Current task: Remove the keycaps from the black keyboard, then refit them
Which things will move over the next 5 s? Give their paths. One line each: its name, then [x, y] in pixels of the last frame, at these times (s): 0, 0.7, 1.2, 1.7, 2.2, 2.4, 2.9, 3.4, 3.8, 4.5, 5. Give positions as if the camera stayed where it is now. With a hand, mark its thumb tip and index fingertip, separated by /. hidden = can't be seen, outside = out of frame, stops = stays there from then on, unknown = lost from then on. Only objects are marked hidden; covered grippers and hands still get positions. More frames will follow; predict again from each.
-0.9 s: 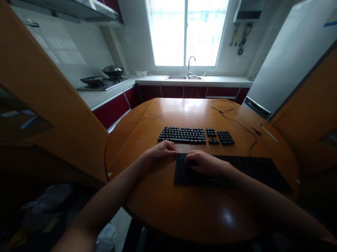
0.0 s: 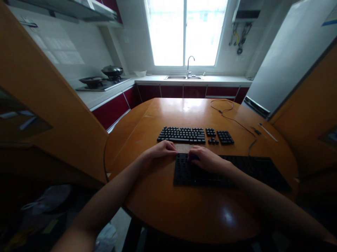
small purple cleaning brush: [193, 160] [187, 165] [193, 158] [195, 153] [198, 152] [210, 152] [241, 155] [260, 155] [265, 150] [243, 154] [229, 155]
left hand: [178, 154]/[176, 156] [178, 154]/[176, 156] [178, 154]/[176, 156] [178, 154]/[176, 156] [178, 153]/[175, 156] [178, 153]/[175, 156] [178, 152]/[175, 156] [179, 151]/[178, 154] [181, 160]/[186, 143] [183, 151]/[187, 152] [184, 152]/[186, 155]
right hand: [193, 161]/[190, 160] [191, 166]/[187, 166] [195, 158]/[191, 159] [195, 152]/[192, 156] [198, 153]/[195, 156] [209, 153]/[206, 157] [243, 153]/[238, 158] [261, 154]/[254, 157] [264, 149]/[260, 150] [243, 154]/[238, 155] [189, 155]/[187, 155]

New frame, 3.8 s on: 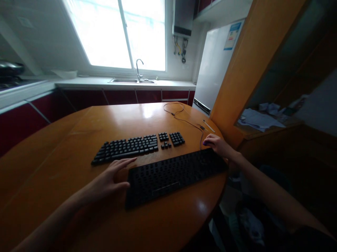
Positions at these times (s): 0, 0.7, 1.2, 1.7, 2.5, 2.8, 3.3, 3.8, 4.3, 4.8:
small purple cleaning brush: [206, 144] [191, 153] [180, 158] [169, 163] [208, 152] [201, 150] [204, 151] [206, 148] [205, 151] [204, 151]
left hand: [129, 182]/[135, 159] [131, 170]/[138, 169] [132, 171]/[137, 173] [131, 171]/[139, 168] [132, 171]/[139, 168] [132, 171]/[139, 168] [132, 171]/[139, 168] [132, 172]/[139, 169] [132, 175]/[140, 166] [130, 204]/[142, 165]
right hand: [206, 144]/[204, 145] [191, 154]/[187, 155] [139, 172]/[137, 174] [173, 163]/[168, 167] [212, 150]/[207, 154] [201, 150]/[199, 151] [203, 153]/[201, 153] [205, 150]/[204, 150] [203, 152]/[201, 152] [203, 154]/[202, 154]

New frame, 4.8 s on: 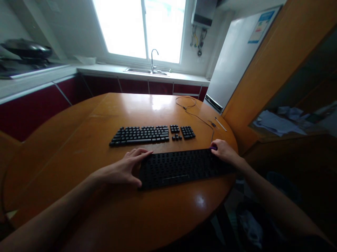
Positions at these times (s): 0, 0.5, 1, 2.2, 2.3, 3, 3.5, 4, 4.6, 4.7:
small purple cleaning brush: [213, 148] [213, 148] [210, 148] [207, 152] [206, 147] [200, 148] [196, 150] [198, 153] [187, 153] [190, 156]
left hand: [141, 185]/[154, 152] [138, 194]/[154, 152] stops
right hand: [212, 150]/[211, 150] [212, 150]/[210, 150] [209, 150]/[208, 150] [204, 153]/[204, 154] [204, 150]/[203, 151] [200, 152]/[198, 152] [195, 152]/[194, 152] [196, 154]/[194, 155] [186, 156]/[183, 156] [187, 156]/[184, 157]

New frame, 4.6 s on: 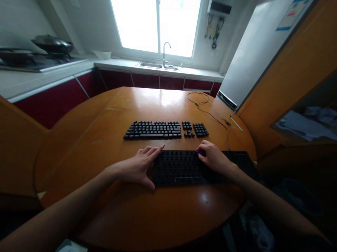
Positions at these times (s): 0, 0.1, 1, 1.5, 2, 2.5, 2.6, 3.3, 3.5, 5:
small purple cleaning brush: [201, 152] [203, 155] [195, 156] [190, 157] [226, 157] [249, 156] [253, 159] [253, 155] [243, 153] [163, 165]
left hand: [153, 191]/[164, 144] [153, 190]/[164, 144] [153, 192]/[164, 146] [153, 186]/[162, 143] [152, 181]/[161, 142] [151, 177]/[161, 143] [151, 178]/[162, 142] [150, 175]/[161, 142] [151, 175]/[161, 142] [153, 189]/[165, 145]
right hand: [199, 154]/[196, 155] [200, 155]/[197, 155] [161, 161]/[158, 162] [194, 160]/[189, 164] [231, 160]/[224, 162] [256, 162]/[246, 161] [261, 162]/[251, 162] [254, 155]/[249, 156] [246, 154]/[240, 155] [165, 166]/[161, 166]

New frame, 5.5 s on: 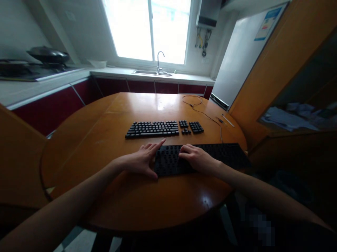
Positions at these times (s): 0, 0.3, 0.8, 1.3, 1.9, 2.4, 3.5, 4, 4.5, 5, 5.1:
small purple cleaning brush: [182, 155] [206, 154] [237, 150] [239, 155] [239, 156] [242, 148] [205, 168] [222, 166] [265, 164] [253, 161] [251, 160]
left hand: [156, 178]/[164, 140] [155, 177]/[164, 139] [153, 172]/[163, 139] [153, 171]/[163, 138] [153, 171]/[163, 139] [153, 172]/[163, 139] [155, 172]/[164, 139] [155, 169]/[162, 139] stops
right hand: [187, 157]/[179, 160] [212, 155]/[203, 158] [243, 152]/[235, 154] [244, 153]/[239, 154] [244, 155]/[238, 155] [241, 149]/[237, 147] [209, 170]/[202, 169] [227, 168]/[221, 166] [263, 164]/[259, 162] [250, 161]/[247, 159] [250, 161]/[247, 160]

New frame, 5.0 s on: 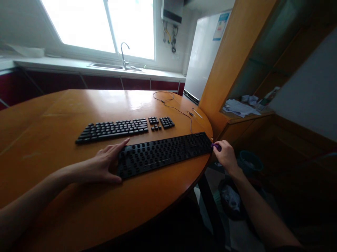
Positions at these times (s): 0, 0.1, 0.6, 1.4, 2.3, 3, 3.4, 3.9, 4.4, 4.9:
small purple cleaning brush: [216, 146] [215, 146] [218, 144] [208, 141] [133, 171] [174, 139] [205, 107] [206, 114] [203, 114] [199, 114]
left hand: [119, 174]/[127, 139] [119, 175]/[127, 139] [120, 175]/[127, 139] [121, 177]/[128, 140] [121, 184]/[129, 140] [117, 178]/[127, 140] [116, 177]/[124, 141] [111, 180]/[123, 143] [103, 187]/[122, 145] [96, 195]/[118, 149]
right hand: [215, 147]/[213, 146] [214, 147]/[213, 146] [215, 145]/[213, 144] [206, 141]/[205, 141] [138, 169]/[134, 172] [175, 140]/[170, 141] [205, 108]/[205, 105] [206, 110]/[207, 109] unknown

